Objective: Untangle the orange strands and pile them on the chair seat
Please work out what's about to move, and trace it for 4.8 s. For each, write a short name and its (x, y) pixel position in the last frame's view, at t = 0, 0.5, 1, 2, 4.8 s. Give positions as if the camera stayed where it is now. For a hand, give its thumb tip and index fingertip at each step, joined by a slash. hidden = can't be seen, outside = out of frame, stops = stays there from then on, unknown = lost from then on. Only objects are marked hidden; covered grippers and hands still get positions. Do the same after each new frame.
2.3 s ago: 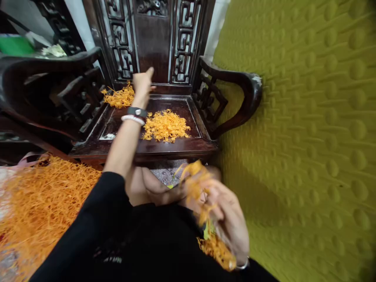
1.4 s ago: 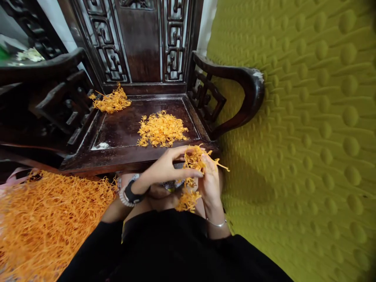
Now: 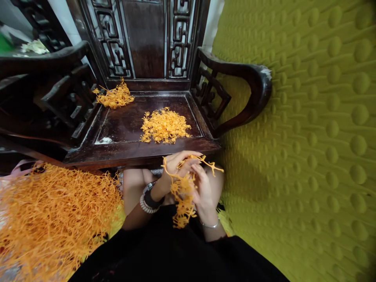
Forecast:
branching orange plastic strand: (184, 186) (172, 183) (186, 156) (191, 168) (242, 169)

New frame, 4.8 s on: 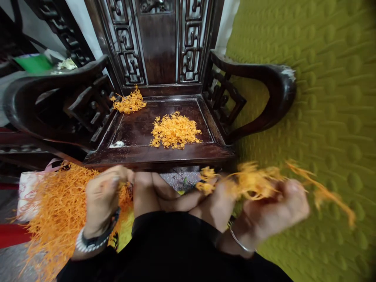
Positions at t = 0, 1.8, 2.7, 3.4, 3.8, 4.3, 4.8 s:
branching orange plastic strand: (256, 184) (189, 164) (204, 168) (204, 164) (212, 180) (181, 213) (171, 216)
left hand: (125, 175)/(126, 192) (173, 143)/(171, 160) (173, 116)/(172, 118) (189, 133)/(196, 136) (187, 178)/(196, 174) (187, 192)/(198, 179) (178, 200)/(189, 193)
right hand: (269, 178)/(253, 193) (192, 163)/(191, 175) (222, 163)/(217, 177) (232, 152)/(230, 161) (232, 156)/(227, 150) (234, 228)/(218, 199) (184, 200)/(179, 197)

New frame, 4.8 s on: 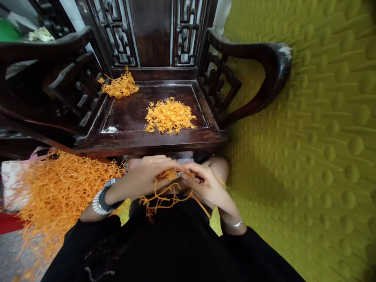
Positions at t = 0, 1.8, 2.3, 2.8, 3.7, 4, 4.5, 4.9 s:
branching orange plastic strand: (169, 192) (158, 155) (166, 162) (178, 158) (203, 151) (210, 149) (196, 154) (204, 162)
left hand: (175, 178)/(186, 171) (118, 147)/(164, 148) (143, 128)/(152, 150) (163, 120)/(162, 146) (182, 95)/(173, 110) (178, 114)/(181, 111) (190, 102)/(204, 108) (201, 164)/(206, 156)
right hand: (181, 178)/(176, 176) (166, 160)/(173, 174) (162, 163)/(170, 178) (178, 162)/(185, 185) unknown

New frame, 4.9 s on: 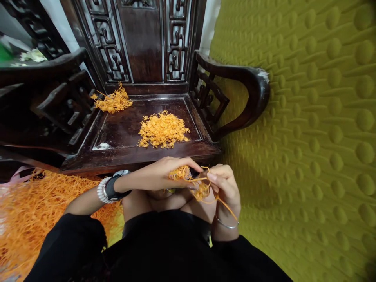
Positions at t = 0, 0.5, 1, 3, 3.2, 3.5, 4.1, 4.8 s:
branching orange plastic strand: (197, 182) (194, 218) (201, 171) (171, 214) (184, 197) (199, 175) (197, 163) (152, 178)
left hand: (194, 184)/(198, 174) (164, 210)/(152, 211) (121, 140)/(115, 146) unknown

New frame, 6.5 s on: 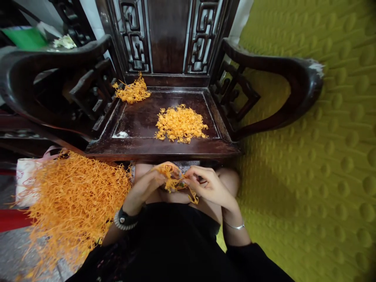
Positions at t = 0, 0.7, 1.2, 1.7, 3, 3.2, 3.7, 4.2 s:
branching orange plastic strand: (175, 181) (179, 191) (263, 177) (224, 164) (194, 157) (191, 158) (193, 161) (211, 209)
left hand: (167, 175)/(177, 172) (175, 187)/(177, 189) (119, 148)/(122, 146) (177, 118)/(180, 116) (192, 130)/(197, 134) (189, 133)/(187, 148) (189, 110)/(188, 127) (158, 62)/(165, 85)
right hand: (184, 180)/(185, 184) (189, 184)/(194, 189) (252, 178)/(247, 181) (227, 166)/(223, 169) (188, 172)/(193, 178) (191, 166)/(195, 182) (193, 174)/(202, 192) (224, 197)/(229, 219)

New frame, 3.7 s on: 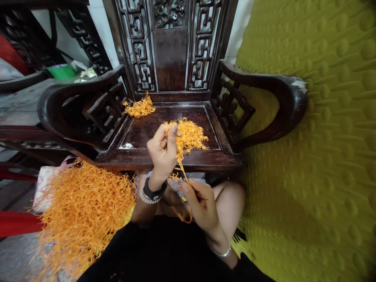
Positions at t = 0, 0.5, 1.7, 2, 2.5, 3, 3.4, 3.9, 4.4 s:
branching orange plastic strand: (182, 171) (200, 220) (199, 168) (187, 173) (182, 185) (199, 184) (204, 177) (192, 176) (208, 173)
left hand: (174, 126)/(177, 140) (155, 87)/(161, 104) (199, 161)/(203, 154) (189, 168)/(192, 161) (196, 146)/(184, 154) (184, 117)/(184, 135) (196, 133)/(191, 130) (195, 150)/(184, 164) (179, 125)/(177, 128)
right hand: (183, 183)/(192, 202) (212, 207)/(219, 232) (198, 180)/(200, 194) (185, 187)/(191, 203) (182, 191)/(194, 210) (205, 189)/(210, 207) (208, 183)/(212, 201) (196, 180)/(202, 196) (210, 178)/(212, 192)

